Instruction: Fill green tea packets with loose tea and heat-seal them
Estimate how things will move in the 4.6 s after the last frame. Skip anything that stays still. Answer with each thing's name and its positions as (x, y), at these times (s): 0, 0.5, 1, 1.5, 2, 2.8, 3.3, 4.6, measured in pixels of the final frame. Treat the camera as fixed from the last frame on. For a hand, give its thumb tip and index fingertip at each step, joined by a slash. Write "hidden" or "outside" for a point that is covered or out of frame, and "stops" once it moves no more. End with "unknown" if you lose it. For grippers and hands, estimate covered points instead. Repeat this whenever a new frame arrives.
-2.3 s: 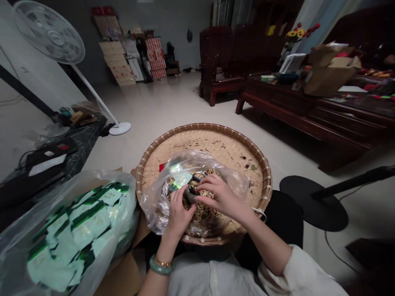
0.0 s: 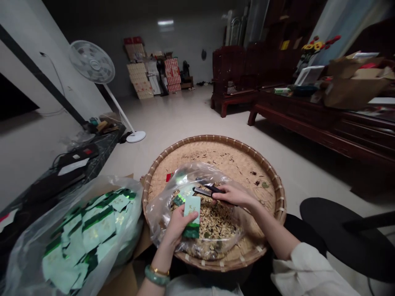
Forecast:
green tea packet: (192, 216) (193, 219) (201, 219) (199, 219) (198, 221) (199, 221) (197, 216) (97, 231)
black handheld heat sealer: (210, 191) (209, 197) (218, 197) (215, 197) (211, 200) (212, 199) (214, 193) (211, 193)
left hand: (201, 212)/(198, 207) (205, 213)/(201, 209) (206, 201)/(209, 209) (202, 204)/(205, 211) (200, 204)/(204, 209) (201, 205)/(205, 212) (199, 205)/(203, 212) (187, 199)/(188, 190)
right hand: (210, 194)/(213, 204) (211, 202)/(208, 202) (219, 203)/(214, 202) (217, 195)/(214, 204) (213, 205)/(208, 204) (214, 203)/(212, 207) (215, 200)/(215, 200) (210, 202)/(208, 208)

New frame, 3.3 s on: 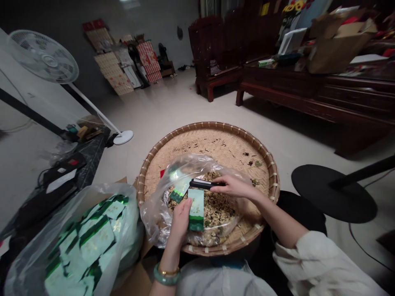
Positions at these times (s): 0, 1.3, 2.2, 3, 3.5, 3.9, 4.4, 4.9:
green tea packet: (196, 209) (89, 251) hidden hidden hidden hidden hidden hidden
green tea packet: (180, 189) (183, 185) (199, 200) (201, 202) (201, 204) stops
black handheld heat sealer: (207, 184) (205, 185) hidden hidden hidden (198, 182) stops
left hand: (194, 199)/(199, 205) (182, 195)/(182, 185) (198, 203)/(196, 201) stops
right hand: (209, 191)/(210, 191) (205, 194)/(205, 200) (205, 190)/(198, 183) (205, 189)/(199, 182) (205, 189)/(198, 183) (206, 188)/(202, 187) (204, 190)/(203, 188) (206, 188)/(200, 182)

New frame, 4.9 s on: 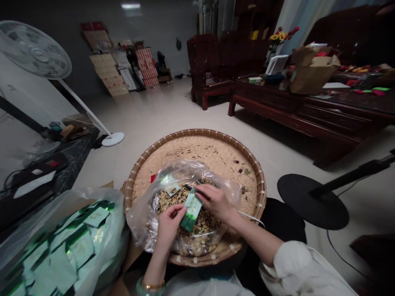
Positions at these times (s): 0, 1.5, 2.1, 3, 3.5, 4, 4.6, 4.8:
green tea packet: (191, 211) (187, 207) (180, 213) (163, 208) (169, 217) stops
green tea packet: (171, 186) (171, 186) (171, 186) (154, 191) (154, 216) (140, 208) (149, 191) (154, 188)
clear plastic bag of loose tea: (185, 208) (185, 208) (185, 208) (185, 208) (181, 210) (178, 213) (178, 212) (181, 212)
left hand: (188, 208)/(186, 207) (178, 203)/(181, 202) (186, 219)/(186, 201) (154, 196)/(148, 184) (157, 221)/(157, 210) (142, 210)/(142, 204) (152, 196)/(152, 188) (157, 193)/(156, 184)
right hand: (198, 194)/(192, 188) (192, 202)/(186, 210) (187, 207)/(184, 212) (182, 203)/(179, 200) (159, 185)/(159, 177) (151, 192)/(150, 187) (187, 165)/(183, 165) (187, 168)/(185, 168)

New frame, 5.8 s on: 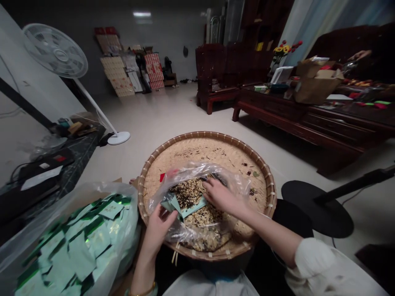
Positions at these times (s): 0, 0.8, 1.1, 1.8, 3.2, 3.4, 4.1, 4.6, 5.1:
green tea packet: (172, 205) (177, 210) (177, 213) (183, 204) (185, 214) (185, 214) (184, 211) (183, 210) (188, 210)
left hand: (178, 210)/(173, 201) (183, 216)/(179, 206) (183, 218)/(179, 208) (188, 208)/(181, 197) (192, 219)/(185, 204) (193, 218)/(185, 203) unknown
right hand: (205, 195)/(201, 184) (198, 205)/(192, 202) (197, 198)/(188, 192) (210, 202)/(200, 195) (203, 211)/(200, 209) (214, 204)/(211, 203) (199, 219)/(196, 199) (204, 208)/(199, 204) (212, 190)/(208, 191)

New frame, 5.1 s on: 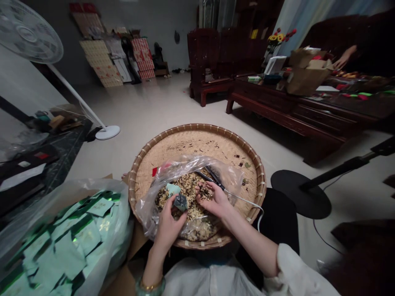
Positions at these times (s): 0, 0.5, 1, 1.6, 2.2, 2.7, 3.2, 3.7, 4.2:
green tea packet: (180, 203) (187, 202) (192, 200) (189, 200) (184, 204) (178, 204) (179, 204) stops
left hand: (184, 210)/(178, 195) (187, 209)/(184, 194) (192, 207)/(190, 193) (191, 206)/(186, 193) (185, 209)/(181, 191) (182, 209)/(177, 191) (183, 208)/(177, 191) stops
right hand: (204, 182)/(200, 183) (206, 179)/(205, 179) (212, 170)/(201, 176) (201, 178)/(185, 185) (198, 195)/(193, 186) (187, 197)/(185, 186) (196, 196)/(192, 193) (201, 188)/(197, 182) (198, 205)/(194, 201)

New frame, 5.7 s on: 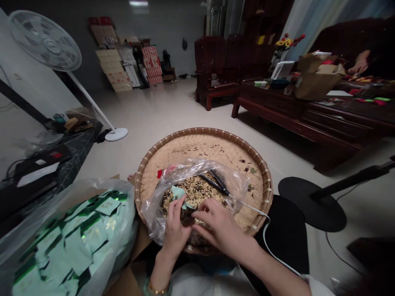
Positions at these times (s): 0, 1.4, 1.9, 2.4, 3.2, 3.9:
green tea packet: (188, 213) (197, 210) (199, 211) (190, 209) (191, 217) (190, 211)
left hand: (186, 219)/(185, 196) (199, 212)/(198, 205) (203, 218)/(197, 206) (192, 214)/(189, 203) (190, 205)/(190, 206) (198, 210)/(195, 205)
right hand: (196, 225)/(191, 220) (200, 214)/(210, 215) (206, 221)/(211, 213) (204, 199)/(209, 197) (195, 205)/(197, 205) (214, 187)/(213, 175)

